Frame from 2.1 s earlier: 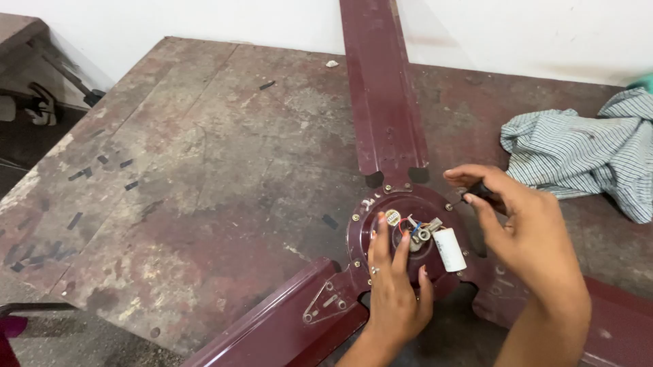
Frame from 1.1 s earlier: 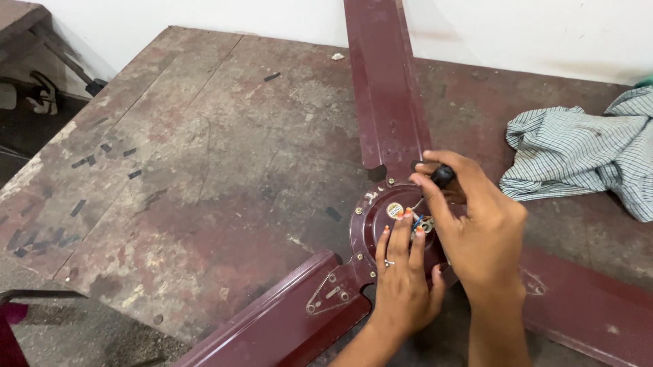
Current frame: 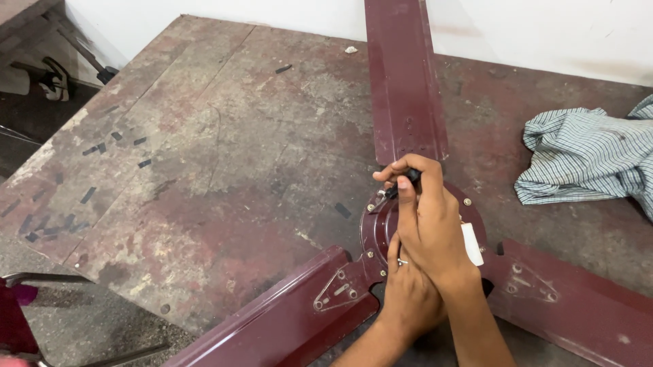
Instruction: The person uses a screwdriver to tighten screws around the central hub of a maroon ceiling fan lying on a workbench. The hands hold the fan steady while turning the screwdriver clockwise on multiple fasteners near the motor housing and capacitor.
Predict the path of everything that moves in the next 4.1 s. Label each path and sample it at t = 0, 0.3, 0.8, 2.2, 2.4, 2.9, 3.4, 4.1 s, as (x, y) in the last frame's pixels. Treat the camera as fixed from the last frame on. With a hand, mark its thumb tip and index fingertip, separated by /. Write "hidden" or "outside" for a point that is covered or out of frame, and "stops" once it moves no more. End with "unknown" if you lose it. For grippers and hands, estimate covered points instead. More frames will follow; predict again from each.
black-handled screwdriver: (398, 187) (399, 185) (395, 184) (381, 192) (385, 191) (417, 199) (555, 214) (582, 252)
left hand: (462, 279)/(445, 233) (460, 281)/(443, 235) (461, 281)/(438, 232) (456, 282)/(446, 240) (460, 282)/(436, 235) (462, 272)/(437, 229) (467, 272)/(436, 228) (510, 345)/(511, 325)
right hand: (401, 176)/(400, 164) (403, 174)/(404, 162) (391, 178)/(394, 165) (381, 207)/(365, 161) (387, 204)/(372, 170) (425, 204)/(437, 179) (550, 219)/(604, 228) (586, 243)/(639, 228)

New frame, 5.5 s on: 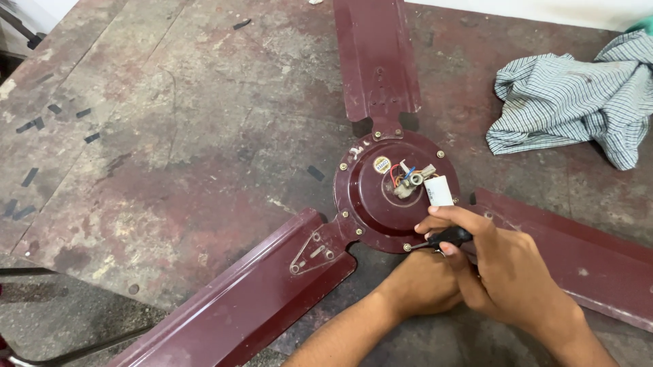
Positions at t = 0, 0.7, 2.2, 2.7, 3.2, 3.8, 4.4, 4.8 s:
black-handled screwdriver: (442, 240) (438, 246) (429, 245) (372, 212) (369, 211) (352, 222) (376, 205) (365, 203)
left hand: (468, 282)/(468, 276) (474, 285)/(482, 276) (472, 283)/(482, 271) (480, 288)/(492, 262) (478, 285)/(489, 263) (477, 280)/(485, 261) stops
right hand: (443, 247)/(442, 208) (436, 258)/(433, 228) (410, 254)/(409, 226) (367, 228)/(356, 205) (364, 227)/(354, 207) (346, 236)/(342, 207) (384, 220)/(377, 186) (369, 219)/(362, 187)

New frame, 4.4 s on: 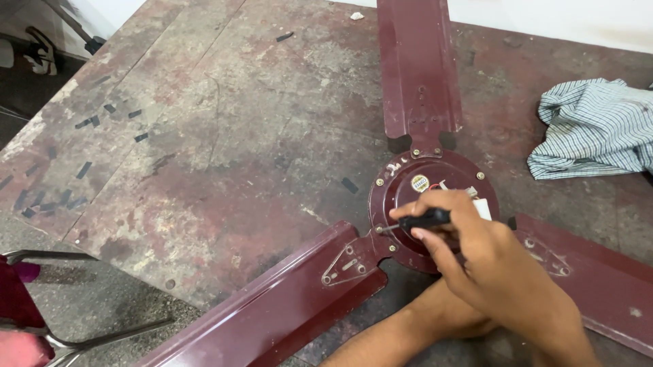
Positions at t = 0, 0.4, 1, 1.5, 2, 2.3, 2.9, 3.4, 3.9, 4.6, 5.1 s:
black-handled screwdriver: (416, 221) (404, 218) (405, 213) (396, 224) (393, 227) (401, 229) (605, 165) (553, 160) (535, 155) (539, 156) (527, 154)
left hand: (510, 304)/(516, 286) (509, 305)/(515, 290) (509, 304)/(512, 292) (505, 305)/(509, 292) (505, 311)/(508, 297) (509, 318)/(513, 303) (464, 252)/(461, 233) (453, 235)/(446, 192) stops
right hand: (423, 237)/(418, 202) (407, 234)/(402, 202) (399, 228)/(411, 190) (389, 236)/(383, 211) (389, 232)/(386, 207) (395, 240)/(394, 214) (592, 157)/(636, 128) (551, 150)/(568, 129) (530, 152)/(542, 132) (540, 144)/(560, 132) (527, 156)/(532, 127)

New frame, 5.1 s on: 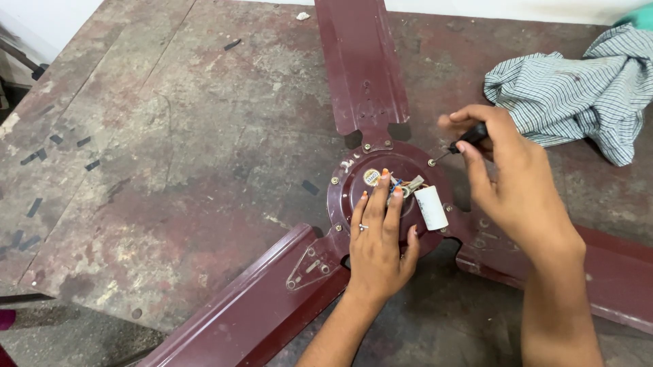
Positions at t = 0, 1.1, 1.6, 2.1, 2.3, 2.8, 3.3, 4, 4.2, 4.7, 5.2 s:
black-handled screwdriver: (461, 143) (475, 133) (363, 139) (348, 135) (350, 137) (348, 141) (348, 142) (337, 151) (332, 154) (332, 153) (396, 111)
left hand: (411, 228)/(396, 188) (411, 226)/(395, 186) (413, 230)/(385, 190) (418, 234)/(390, 196) (415, 233)/(390, 197) (413, 233)/(394, 200) (412, 231)/(394, 198) (411, 232)/(388, 197) (413, 232)/(389, 197) (424, 236)/(386, 197) (429, 233)/(389, 192)
right hand: (462, 145)/(461, 116) (470, 123)/(476, 99) (360, 129)/(363, 92) (333, 137)/(344, 108) (337, 135)/(340, 104) (339, 143)/(331, 110) (341, 143)/(330, 110) (330, 161)/(314, 134) (332, 168)/(308, 140) (327, 164)/(315, 137) (393, 109)/(396, 65)

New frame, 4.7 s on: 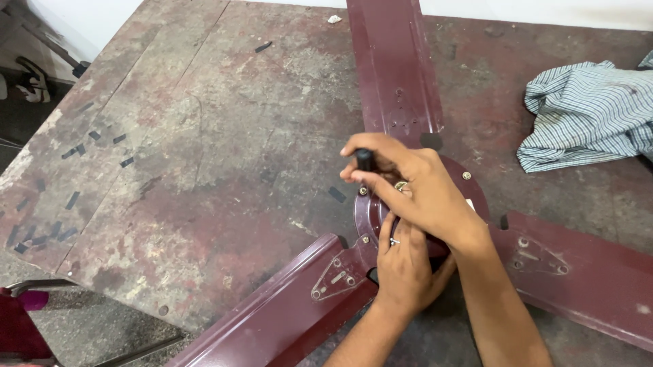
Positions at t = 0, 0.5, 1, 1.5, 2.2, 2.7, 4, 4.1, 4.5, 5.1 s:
black-handled screwdriver: (364, 165) (435, 123) (429, 126) (423, 129) (416, 127) (432, 124) (454, 120) (454, 121) (449, 124) (460, 119)
right hand: (359, 177)/(348, 149) (431, 121)/(437, 75) (421, 126)/(426, 83) (414, 129)/(413, 98) (405, 129)/(410, 105) (421, 117)/(429, 90) (446, 118)/(457, 91) (446, 118)/(459, 91) (438, 123)/(449, 97) (449, 108)/(469, 88)

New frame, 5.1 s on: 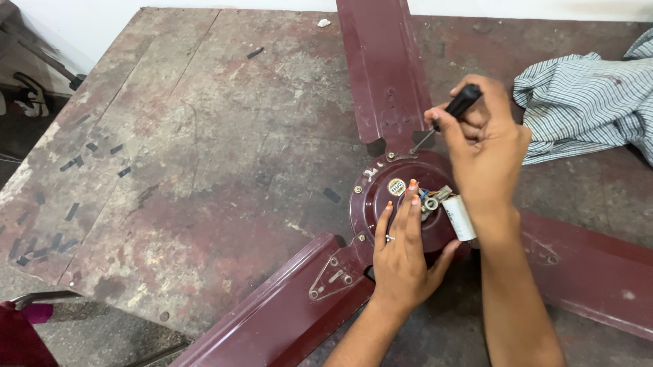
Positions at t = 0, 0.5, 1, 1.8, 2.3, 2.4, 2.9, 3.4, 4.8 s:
black-handled screwdriver: (449, 114) (451, 122) (460, 122) (449, 124) (446, 123) (445, 123) (438, 123) (490, 131) (531, 201)
right hand: (438, 105)/(456, 83) (445, 112)/(456, 89) (453, 114)/(465, 97) (450, 121)/(450, 81) (443, 120)/(444, 88) (439, 119)/(442, 93) (431, 124)/(433, 98) (489, 129)/(505, 112) (514, 215)/(517, 159)

